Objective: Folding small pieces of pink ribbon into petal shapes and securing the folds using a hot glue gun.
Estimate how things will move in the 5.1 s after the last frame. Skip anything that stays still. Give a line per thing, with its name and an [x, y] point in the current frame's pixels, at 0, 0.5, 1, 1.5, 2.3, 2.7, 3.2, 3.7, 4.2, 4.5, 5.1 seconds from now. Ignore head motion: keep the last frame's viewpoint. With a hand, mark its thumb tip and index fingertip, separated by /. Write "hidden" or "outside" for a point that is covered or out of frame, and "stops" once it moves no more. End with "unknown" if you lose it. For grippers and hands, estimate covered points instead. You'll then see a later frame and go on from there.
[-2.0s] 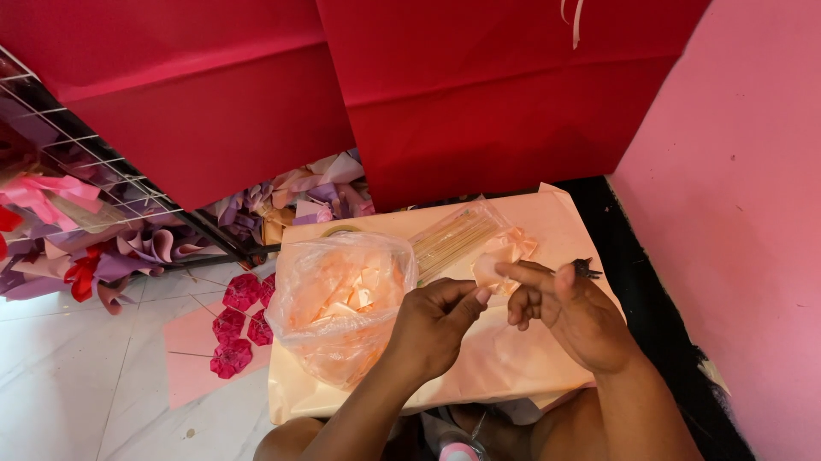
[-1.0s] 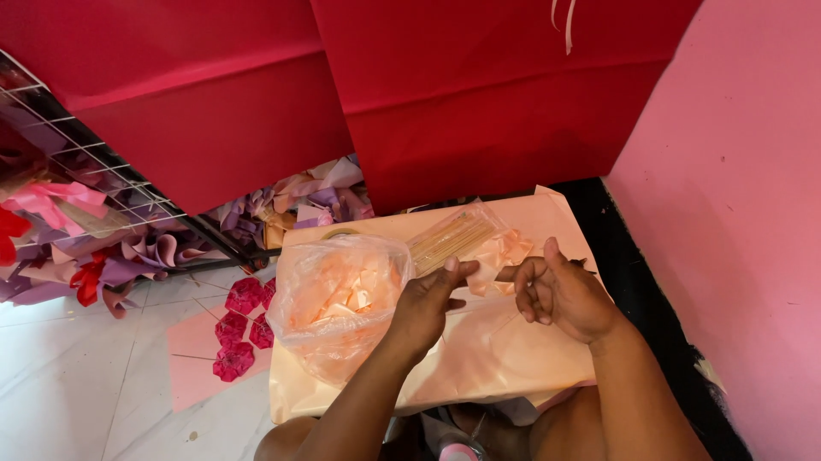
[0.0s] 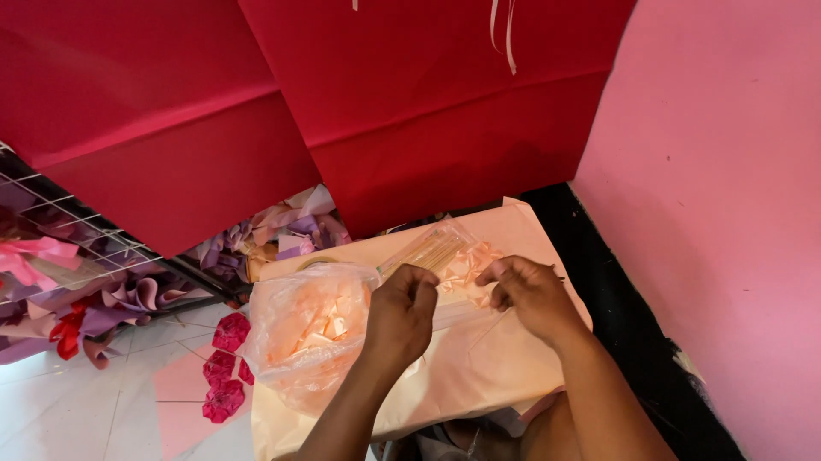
black hot glue gun: [528, 293] [528, 293] [528, 293] [538, 281] [475, 271] [467, 280] [471, 272] [450, 286] [459, 278] [448, 296] [516, 267]
plastic bag of ribbon pieces: [314, 332] [337, 335] [339, 334] [338, 334] [297, 335] stops
pink ribbon piece: hidden hidden hidden hidden [436, 302] [447, 320] [402, 285] [413, 293] [409, 283] [400, 269] [398, 266]
left hand: [427, 285]/[437, 287] [337, 307]/[320, 305] [312, 304]/[300, 308] [309, 308]/[296, 313] [400, 277]/[417, 274] [436, 312]/[437, 292] [411, 283]/[411, 269] [419, 289]/[429, 283] [406, 277]/[422, 298] [394, 270]/[424, 267] [392, 269]/[422, 266]
right hand: [497, 262]/[485, 276] [592, 241]/[620, 218] [576, 265]/[572, 265] [548, 308]/[581, 280] [456, 310]/[471, 263] [460, 323]/[469, 295] [492, 288]/[472, 282] [482, 306]/[465, 273] [482, 297]/[475, 252] [477, 317]/[459, 283] [521, 280]/[544, 239]

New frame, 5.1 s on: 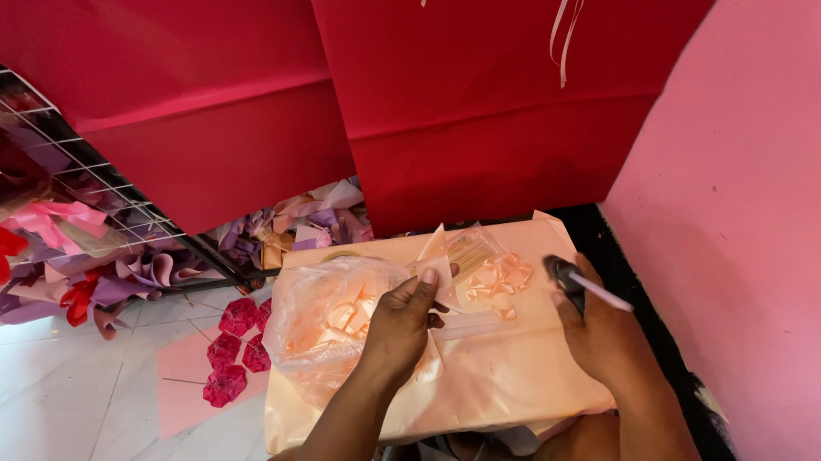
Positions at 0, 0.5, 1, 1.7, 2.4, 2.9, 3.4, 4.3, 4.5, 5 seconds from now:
black hot glue gun: [567, 280] [540, 346] stops
pink ribbon piece: [435, 268] [481, 311] [499, 333] [489, 345] [489, 333] [490, 330] [503, 322] [477, 281] stops
left hand: [431, 269]/[458, 270] [477, 305]/[476, 334] [495, 319]/[503, 328] [507, 329]/[465, 347] [504, 335]/[502, 336] [499, 330]/[497, 340] [392, 271]/[403, 293] [461, 287]/[471, 315] [464, 287]/[473, 317] [468, 294]/[473, 309]
right hand: [556, 295]/[580, 256] [541, 288]/[530, 272] [515, 311]/[512, 314] [534, 332]/[498, 320] [507, 329]/[504, 336] [510, 320]/[502, 334] [534, 308]/[531, 314] [504, 327]/[498, 305] [486, 327]/[484, 316] [498, 326]/[493, 308]

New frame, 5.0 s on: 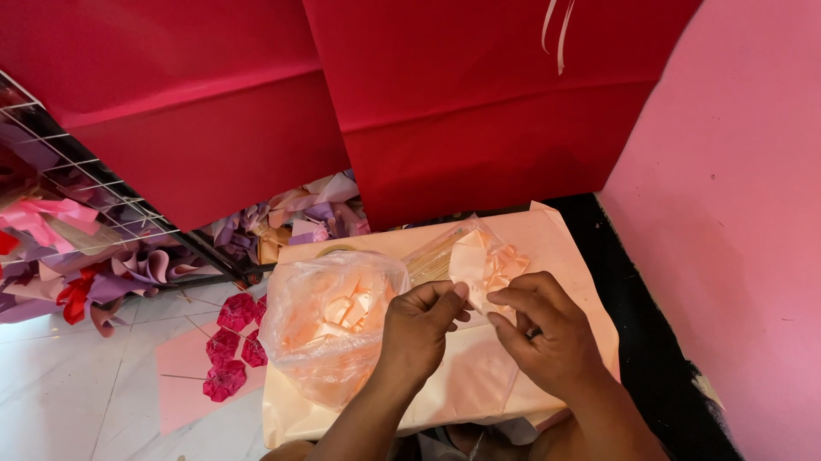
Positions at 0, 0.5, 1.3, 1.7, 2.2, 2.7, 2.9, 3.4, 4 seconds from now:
pink ribbon piece: [470, 269] [486, 271] [500, 283] [505, 286] [501, 287] [525, 269] [502, 281] [508, 255] [500, 264]
left hand: [465, 286]/[470, 302] [474, 292]/[482, 302] [493, 306]/[491, 314] [505, 313]/[510, 322] [497, 312]/[487, 334] [497, 316]/[488, 286] [494, 316]/[488, 277] [433, 275]/[429, 251] [364, 249]/[363, 290]
right hand: [495, 318]/[490, 300] [495, 310]/[494, 303] [508, 311]/[506, 307] [507, 305]/[512, 322] [507, 309]/[510, 323] [524, 289]/[528, 303] [514, 293]/[506, 308] [527, 265]/[506, 261] [566, 250]/[548, 287]

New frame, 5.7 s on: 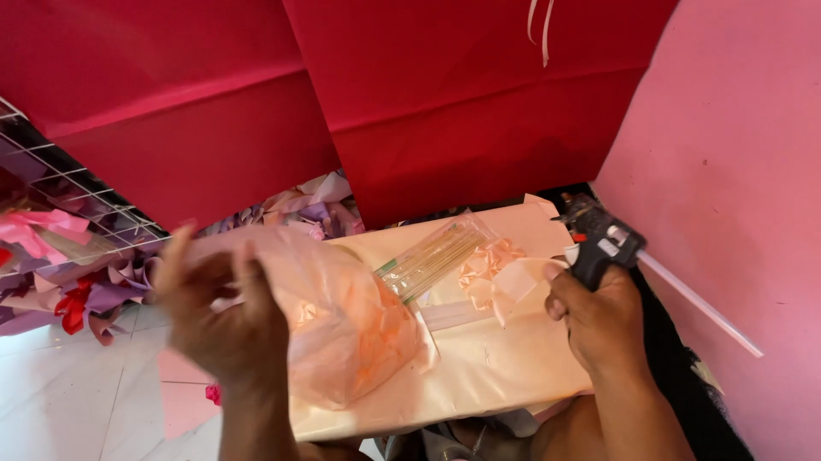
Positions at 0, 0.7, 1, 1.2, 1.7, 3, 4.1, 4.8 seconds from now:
black hot glue gun: [603, 239] [634, 239] [629, 238] [633, 240] [547, 256] [508, 300] [556, 279] [556, 279]
pink ribbon piece: [523, 282] [544, 270] [541, 270] [542, 272] [489, 315] [433, 268] [489, 322] [486, 340]
left hand: [246, 242]/[192, 231] [244, 266]/[151, 229] [263, 265]/[253, 286] [441, 302]/[448, 298] [491, 315]/[476, 297] [421, 258]/[406, 306] [479, 300]/[489, 323] [486, 302]/[453, 339]
right hand: [550, 268]/[563, 268] [579, 258]/[602, 261] [574, 259]/[597, 263] [577, 259]/[601, 264] [510, 296]/[518, 294] [512, 331]/[496, 321] [543, 296]/[513, 268] [500, 314]/[495, 309]

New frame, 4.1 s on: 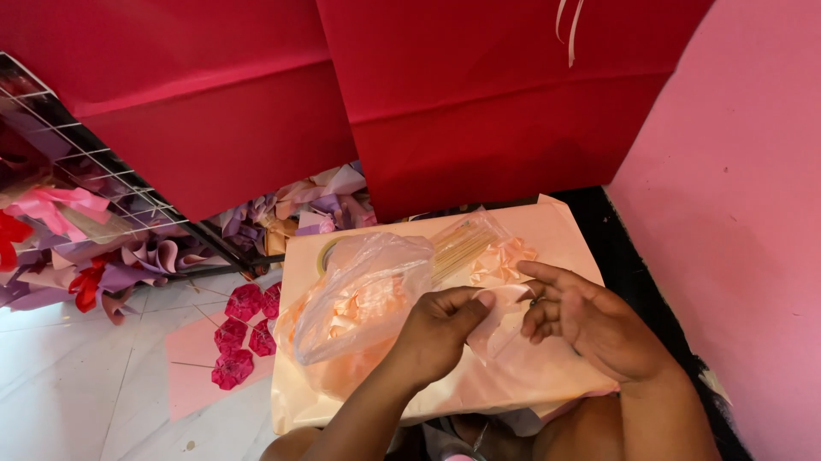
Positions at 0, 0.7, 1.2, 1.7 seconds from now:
pink ribbon piece: [498, 318] [493, 335] [497, 333] [496, 317]
left hand: [489, 296]/[498, 318] [495, 298]/[462, 332] [494, 300]/[484, 331] [506, 317]/[503, 332]
right hand: [552, 294]/[523, 266] [509, 310]/[504, 305] [530, 296]/[500, 306] [518, 302]/[512, 305]

